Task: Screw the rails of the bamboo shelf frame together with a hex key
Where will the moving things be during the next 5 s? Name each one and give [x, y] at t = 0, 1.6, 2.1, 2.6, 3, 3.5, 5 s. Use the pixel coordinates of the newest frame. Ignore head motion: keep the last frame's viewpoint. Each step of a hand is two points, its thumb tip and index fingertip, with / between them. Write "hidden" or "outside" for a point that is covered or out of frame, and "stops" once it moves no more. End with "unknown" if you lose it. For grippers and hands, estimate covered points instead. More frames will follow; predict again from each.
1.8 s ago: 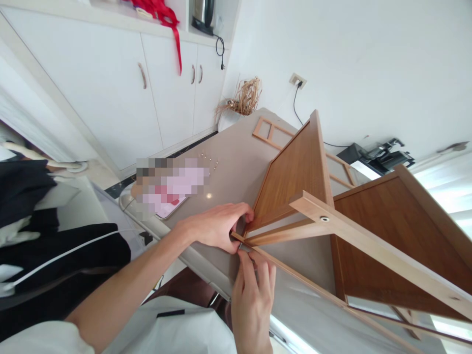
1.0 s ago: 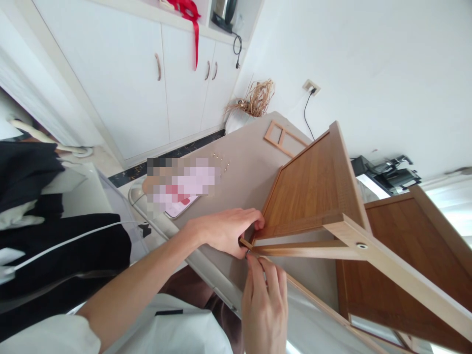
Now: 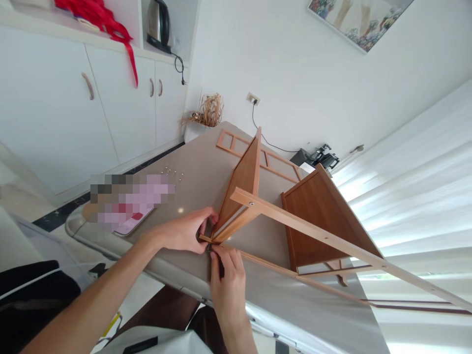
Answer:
small metal hex key: [211, 248] hidden hidden hidden [337, 259] hidden hidden
right hand: [218, 256]/[209, 251] [334, 296]/[318, 304] unknown

